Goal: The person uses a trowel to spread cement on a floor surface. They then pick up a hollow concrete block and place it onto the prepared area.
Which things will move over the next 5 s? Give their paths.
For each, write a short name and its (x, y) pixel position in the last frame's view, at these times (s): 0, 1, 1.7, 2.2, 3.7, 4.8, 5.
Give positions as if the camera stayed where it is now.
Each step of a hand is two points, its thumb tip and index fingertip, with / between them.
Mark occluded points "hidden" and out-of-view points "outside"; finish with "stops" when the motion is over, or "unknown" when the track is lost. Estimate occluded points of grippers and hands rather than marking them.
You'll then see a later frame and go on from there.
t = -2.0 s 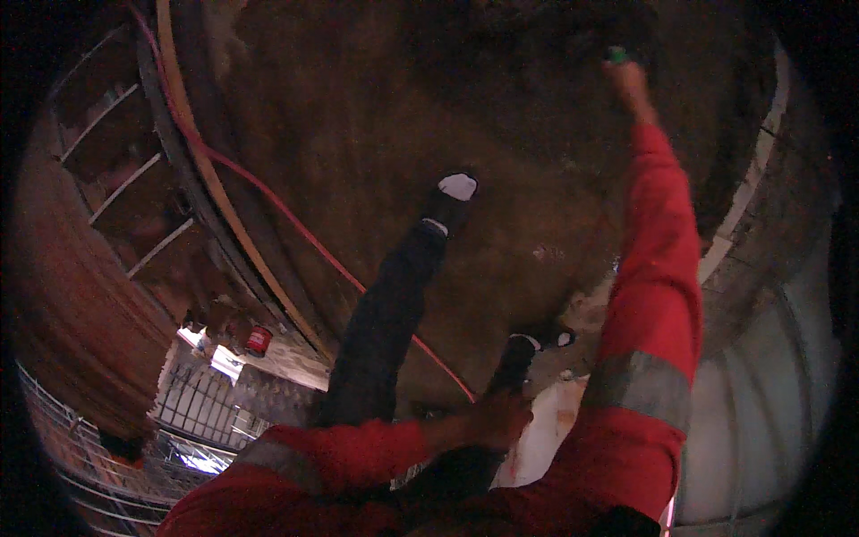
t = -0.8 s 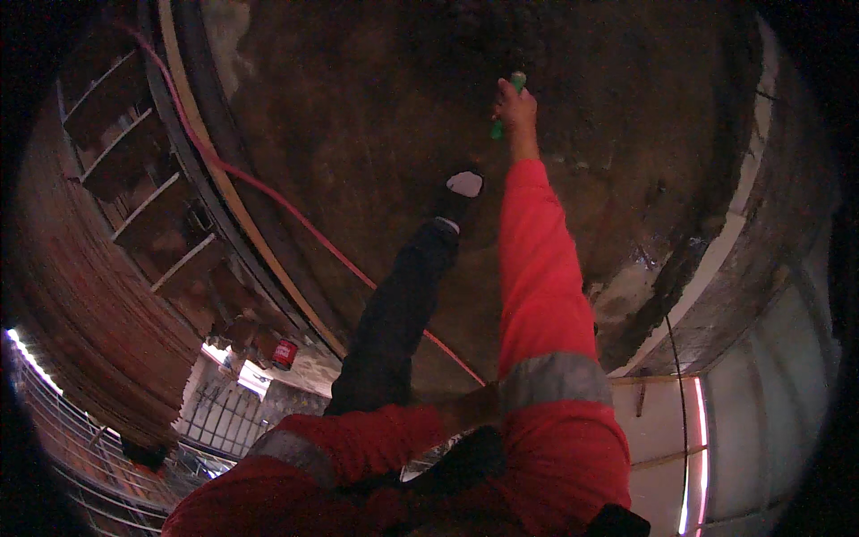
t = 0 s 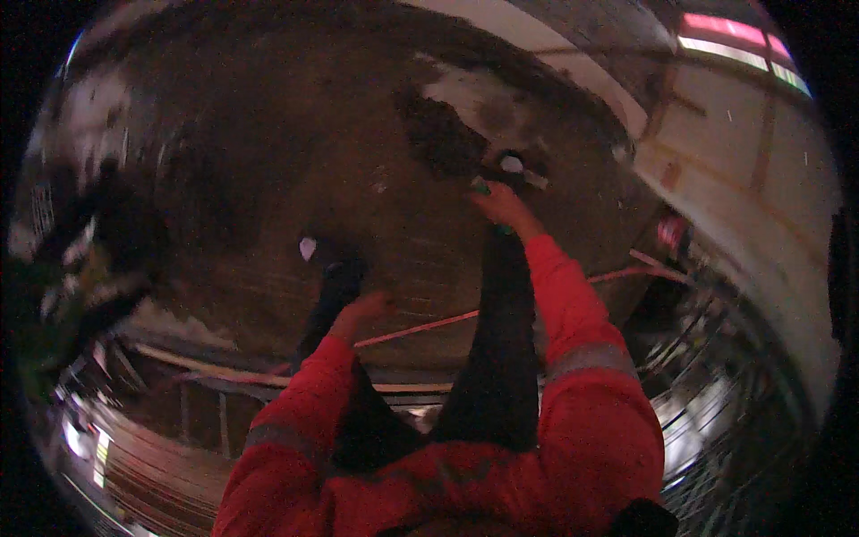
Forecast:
green-handled trowel: (459, 164) (637, 164) (584, 147) (513, 108) (307, 205) (356, 188) (493, 163)
left hand: (396, 309)/(400, 298) (449, 301)/(431, 300) (454, 333)/(439, 323) (418, 353)/(412, 344) (356, 418)/(352, 414) (362, 393)/(359, 389) (373, 377)/(367, 374)
right hand: (472, 197)/(478, 197) (633, 167)/(631, 166) (588, 145)/(583, 142) (513, 115)/(503, 124) (300, 225)/(301, 222) (367, 214)/(376, 203) (503, 195)/(505, 186)

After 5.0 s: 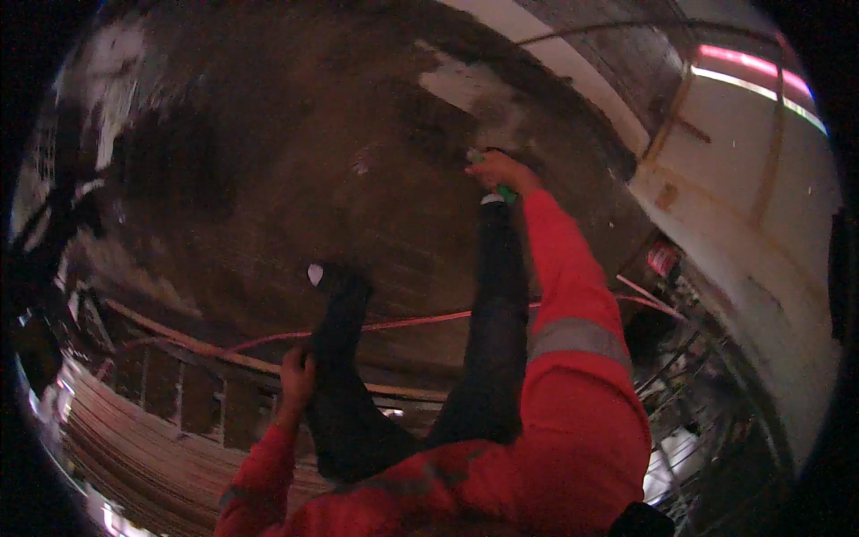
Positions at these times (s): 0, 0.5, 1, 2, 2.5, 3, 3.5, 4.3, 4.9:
green-handled trowel: (459, 145) (588, 179) (598, 189) (589, 189) (497, 110) (515, 96) (518, 85) (510, 144) (467, 99)
rusty steel rebar rod: (658, 24) (658, 24) (658, 24) (658, 24) (658, 24) (658, 24) (658, 24) outside hidden
left hand: (310, 358)/(305, 354) (365, 344)/(360, 324) (413, 331)/(408, 314) (399, 360)/(388, 351) (399, 357)/(386, 348) (389, 365)/(377, 355) (398, 371)/(383, 363) outside outside
right hand: (467, 179)/(471, 170) (588, 203)/(594, 211) (606, 200)/(603, 202) (580, 178)/(588, 176) (501, 119)/(499, 134) (521, 113)/(518, 117) (528, 96)/(530, 104) (495, 141)/(497, 142) (473, 119)/(472, 119)

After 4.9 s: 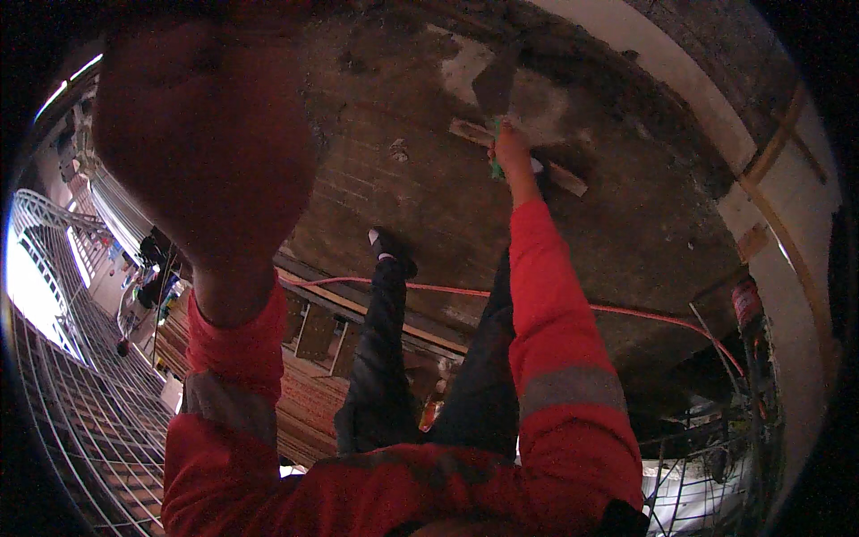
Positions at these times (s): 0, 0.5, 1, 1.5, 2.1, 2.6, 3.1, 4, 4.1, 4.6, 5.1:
green-handled trowel: (495, 102) (464, 88) (484, 83) (569, 39) (528, 54) (575, 88) (571, 134) (596, 212) (601, 222) (599, 227) (646, 246)
rusty steel rebar rod: hidden hidden (170, 59) (170, 223) (275, 229) (222, 169) (211, 139) (194, 82) (190, 168) (148, 97) hidden
right hand: (499, 128)/(505, 124) (458, 112)/(463, 106) (493, 107)/(502, 103) (597, 71)/(608, 65) (546, 66)/(554, 54) (582, 100)/(592, 92) (563, 147)/(578, 142) (582, 227)/(595, 226) (588, 234)/(600, 232) (584, 245)/(594, 244) (639, 255)/(651, 245)

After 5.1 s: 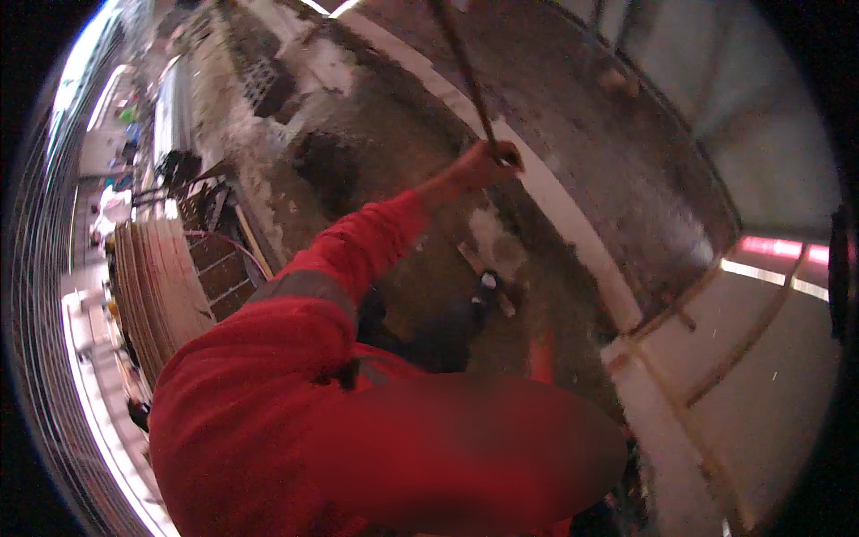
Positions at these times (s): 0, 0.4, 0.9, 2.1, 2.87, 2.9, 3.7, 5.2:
green-handled trowel: (538, 330) (557, 341) (563, 265) (453, 91) (482, 105) (480, 107) (490, 109) (302, 87)
rusty steel rebar rod: (476, 101) (529, 43) (588, 109) hidden hidden hidden hidden outside
rusty steel rebar rod: hidden hidden (288, 16) outside outside outside outside (356, 4)
left hand: (518, 172)/(517, 166) (500, 149)/(501, 143) (468, 162)/(487, 132) outside outside outside outside (267, 223)/(269, 230)
right hand: (532, 333)/(542, 335) (543, 337)/(555, 335) (540, 291)/(554, 286) (444, 108)/(450, 114) (479, 121)/(487, 124) (476, 118)/(484, 123) (493, 132)/(497, 135) (303, 93)/(313, 87)

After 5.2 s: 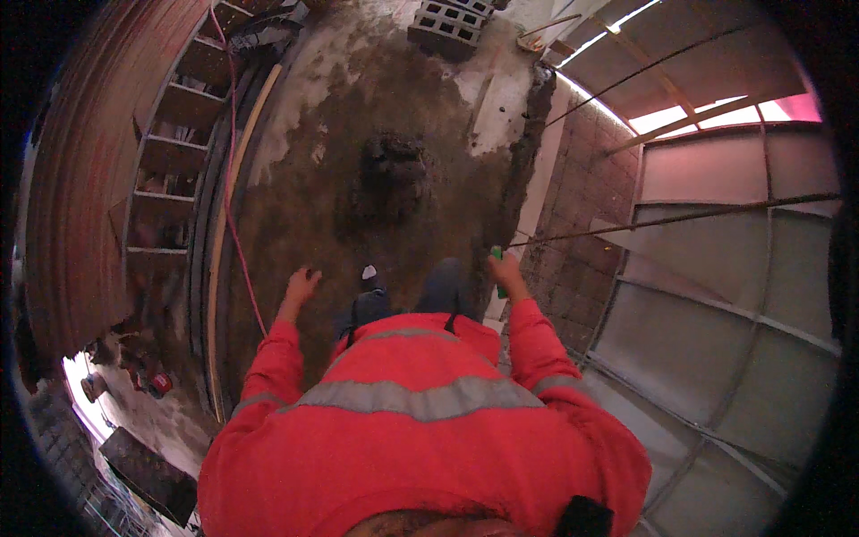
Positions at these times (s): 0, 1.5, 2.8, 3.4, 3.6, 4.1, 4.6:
green-handled trowel: (497, 242) (545, 100) (370, 132) (354, 130) (342, 121) (389, 121) (394, 143)
left hand: (317, 275)/(307, 271) outside/(417, 1) (446, 19)/(450, 24) (451, 22)/(456, 27) (450, 24)/(454, 28) (449, 24)/(453, 28) (441, 54)/(446, 59)
right hand: (491, 257)/(499, 260) (528, 97)/(526, 100) (372, 106)/(362, 111) (352, 120)/(342, 115) (341, 102)/(334, 101) (391, 110)/(392, 112) (401, 125)/(397, 129)

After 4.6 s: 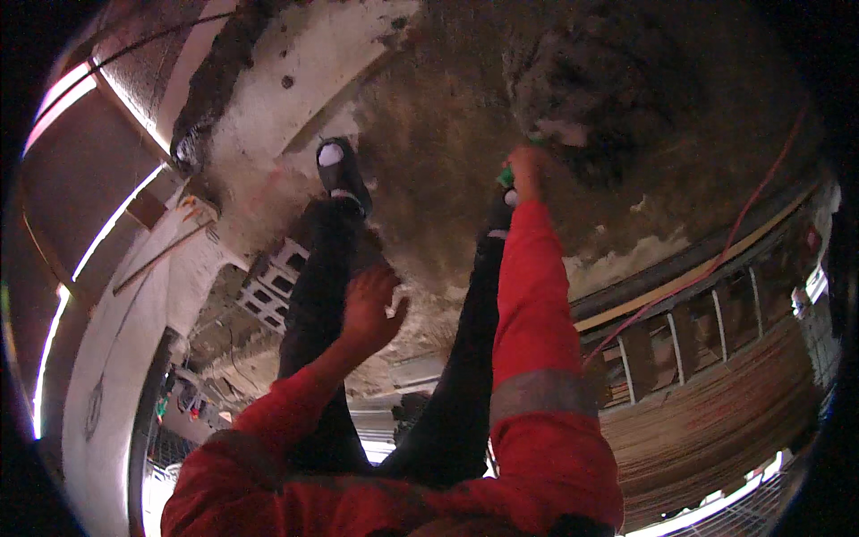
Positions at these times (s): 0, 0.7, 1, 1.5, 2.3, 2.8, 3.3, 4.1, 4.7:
green-handled trowel: (548, 134) (495, 143) (492, 148) (403, 237) (532, 152) (547, 154) (433, 227) (453, 179) (508, 111)
left hand: (403, 301)/(396, 282) (415, 271)/(410, 255) (426, 276)/(422, 260) (420, 276)/(415, 262) (423, 283)/(417, 271) (408, 272)/(401, 262) (412, 278)/(405, 270) (427, 294)/(417, 287) (432, 287)/(421, 281)
right hand: (514, 153)/(521, 152) (484, 184)/(499, 183) (486, 166)/(494, 166) (417, 230)/(423, 224) (540, 148)/(538, 148) (543, 138)/(534, 169) (441, 235)/(460, 230) (465, 183)/(481, 187) (519, 98)/(505, 108)

